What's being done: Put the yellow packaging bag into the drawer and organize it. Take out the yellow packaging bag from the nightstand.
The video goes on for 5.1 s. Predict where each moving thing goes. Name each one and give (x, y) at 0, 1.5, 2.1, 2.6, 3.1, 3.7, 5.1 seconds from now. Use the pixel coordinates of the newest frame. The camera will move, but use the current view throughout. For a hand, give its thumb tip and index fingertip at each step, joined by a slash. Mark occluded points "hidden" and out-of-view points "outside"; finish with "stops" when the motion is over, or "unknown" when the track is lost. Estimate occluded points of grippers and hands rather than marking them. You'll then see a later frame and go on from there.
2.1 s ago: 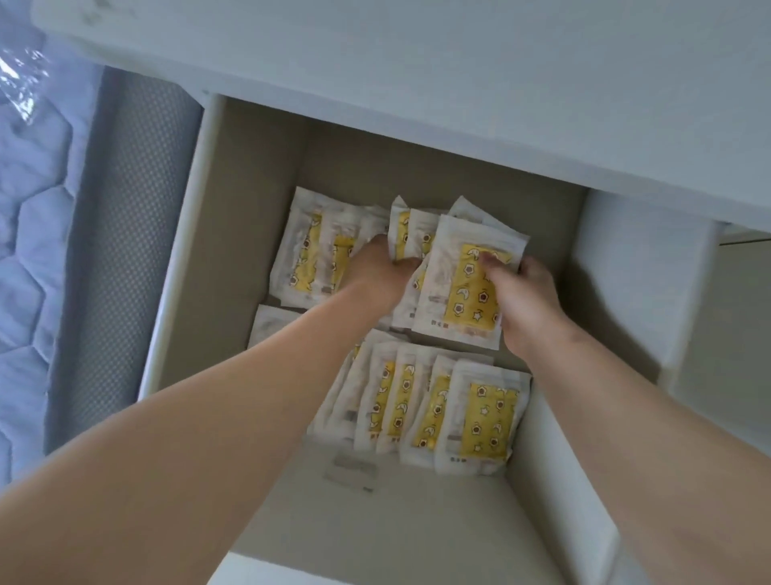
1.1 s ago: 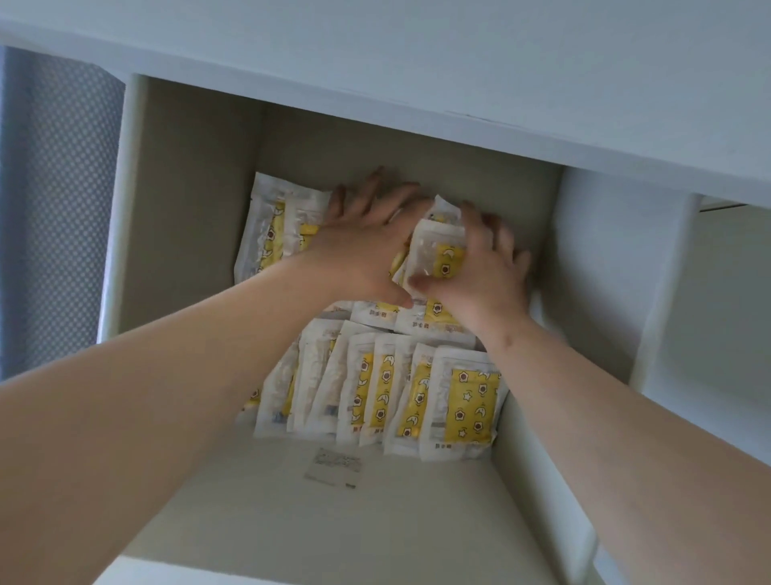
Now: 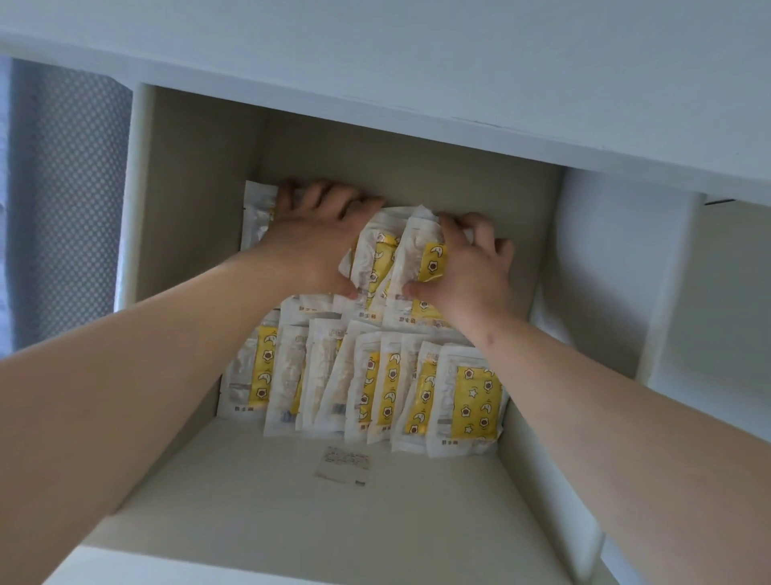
stack of yellow packaging bags: (412, 271) (425, 273) (431, 271) (431, 271) (431, 271) hidden hidden
left hand: (362, 292)/(380, 192) (411, 263)/(403, 183) unknown
right hand: (401, 281)/(439, 209) (424, 255)/(469, 204) unknown

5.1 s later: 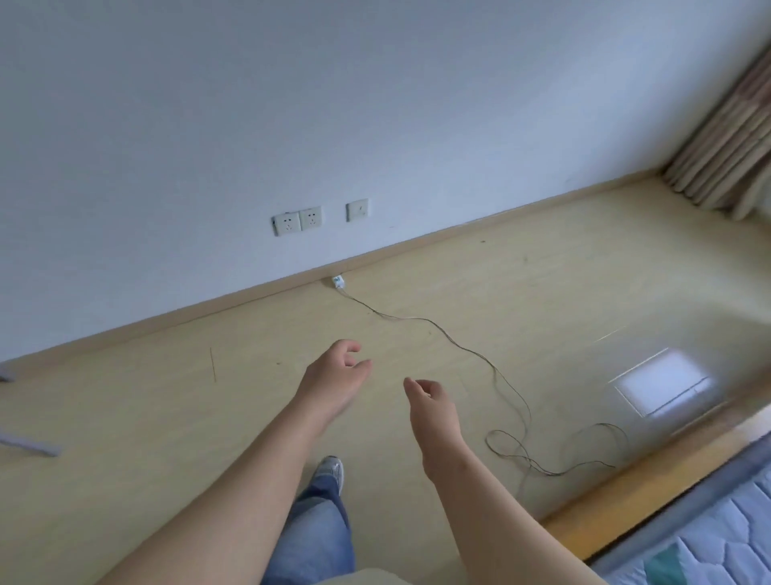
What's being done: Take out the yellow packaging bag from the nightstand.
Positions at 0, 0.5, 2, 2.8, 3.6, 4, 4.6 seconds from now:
left hand: (367, 352)/(360, 340) (478, 237)/(474, 237) outside outside outside outside outside
right hand: (408, 378)/(408, 382) (500, 260)/(494, 268) outside outside outside outside outside

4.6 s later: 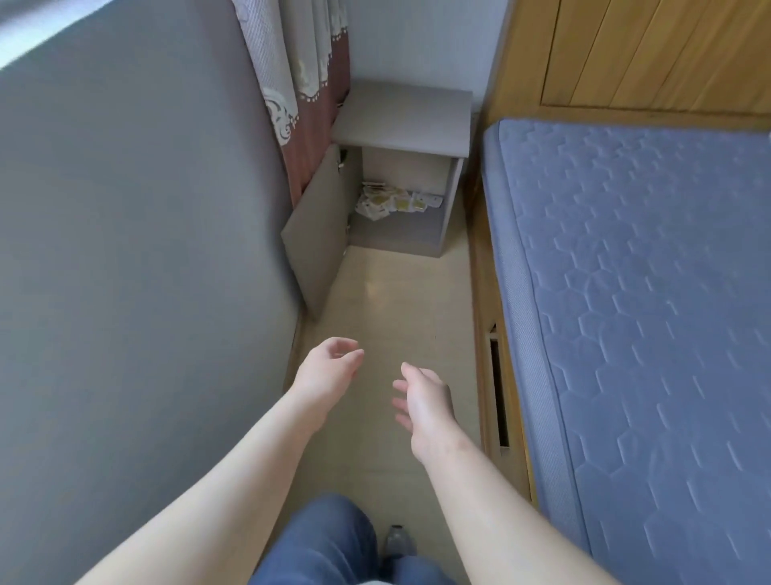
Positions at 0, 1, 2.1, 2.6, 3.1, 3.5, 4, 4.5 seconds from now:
yellow packaging bag: hidden hidden (379, 199) (379, 199) (381, 199) (381, 210) (388, 220) (387, 221)
left hand: (358, 345)/(360, 341) (400, 118)/(399, 122) (382, 222)/(382, 220) (376, 229)/(377, 224) (383, 212)/(377, 197) (387, 227)/(380, 218) stops
right hand: (403, 369)/(398, 372) (427, 122)/(423, 125) (390, 219)/(390, 221) (396, 228)/(399, 226) (394, 231)/(398, 221) (392, 229)/(399, 221) (395, 231)/(401, 223) (397, 218)/(401, 207)

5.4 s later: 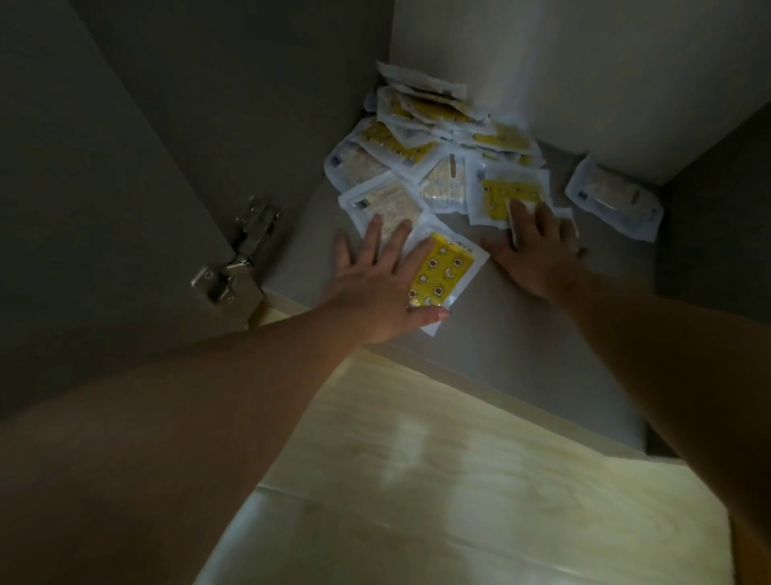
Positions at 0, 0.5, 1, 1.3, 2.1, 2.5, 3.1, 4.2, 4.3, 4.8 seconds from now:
yellow packaging bag: (438, 273) (441, 287) (435, 277) (426, 278) (433, 296) (409, 294) (386, 248) hidden hidden hidden
yellow packaging bag: (383, 206) (409, 232) (371, 231) (362, 265) (377, 294) (353, 296) (350, 298) (350, 298) (350, 298) (387, 304)
yellow packaging bag: (542, 235) (546, 305) (536, 266) (534, 313) (515, 242) (441, 250) (403, 309) (391, 368) (402, 371) (436, 354)
yellow packaging bag: (508, 197) (508, 197) (509, 196) (500, 233) (480, 265) (479, 264) (446, 260) (407, 296) (423, 304) (501, 310)
left hand: (447, 306)/(430, 227) (445, 327)/(419, 256) (439, 313)/(429, 231) (428, 306)/(397, 262) (417, 307)/(400, 257) (378, 282)/(347, 240) (399, 299)/(391, 293) (384, 344)/(385, 329) (393, 344)/(397, 331) (401, 328)/(395, 275)
right hand: (485, 236)/(515, 198) (488, 297)/(498, 262) (479, 248)/(514, 199) (478, 293)/(497, 253) (503, 238)/(486, 223) (445, 258)/(471, 234) (404, 301)/(432, 262) (378, 333)/(383, 329) (386, 342)/(393, 333) (451, 334)/(458, 326)

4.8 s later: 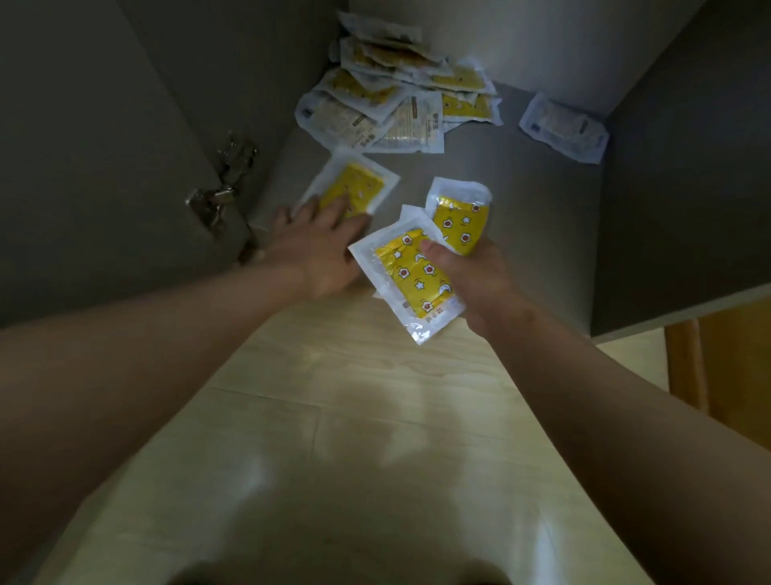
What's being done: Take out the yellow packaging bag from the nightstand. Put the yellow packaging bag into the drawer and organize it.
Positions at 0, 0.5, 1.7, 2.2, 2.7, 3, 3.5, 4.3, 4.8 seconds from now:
yellow packaging bag: (349, 192) (333, 232) hidden hidden hidden hidden hidden hidden hidden
yellow packaging bag: (410, 273) (369, 290) hidden hidden hidden hidden hidden hidden hidden
yellow packaging bag: (458, 218) (409, 223) hidden hidden hidden hidden hidden hidden hidden
left hand: (375, 248)/(368, 206) (374, 255)/(378, 259) unknown
right hand: (418, 246)/(423, 238) (363, 252)/(377, 251) unknown

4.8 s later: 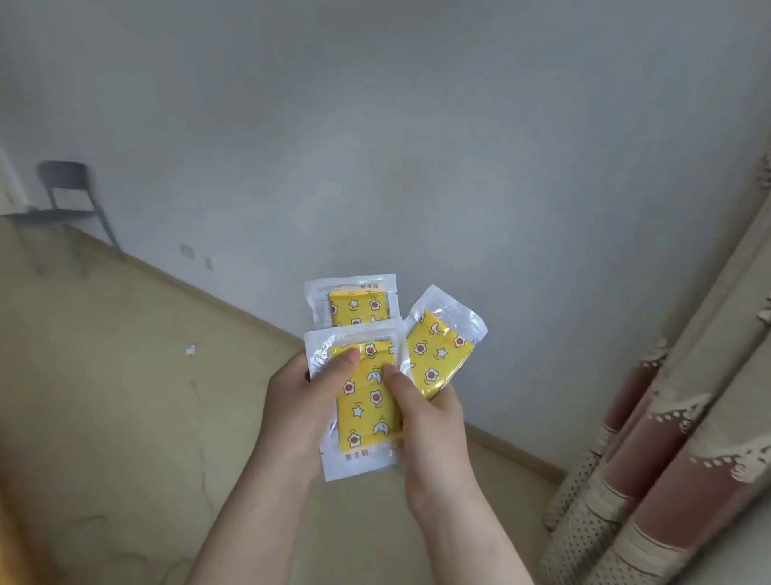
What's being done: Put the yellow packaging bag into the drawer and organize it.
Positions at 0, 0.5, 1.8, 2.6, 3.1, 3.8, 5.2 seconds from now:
yellow packaging bag: (355, 308) (322, 219) (85, 161) outside outside outside outside
yellow packaging bag: (361, 398) (335, 263) (108, 184) outside outside outside outside
yellow packaging bag: (437, 346) (368, 235) (121, 168) (2, 140) outside outside outside
left hand: (358, 352)/(360, 345) (327, 243)/(327, 242) (96, 173)/(95, 173) outside outside outside outside
right hand: (382, 369)/(383, 354) (343, 248)/(344, 242) (107, 176)/(106, 174) outside outside outside outside

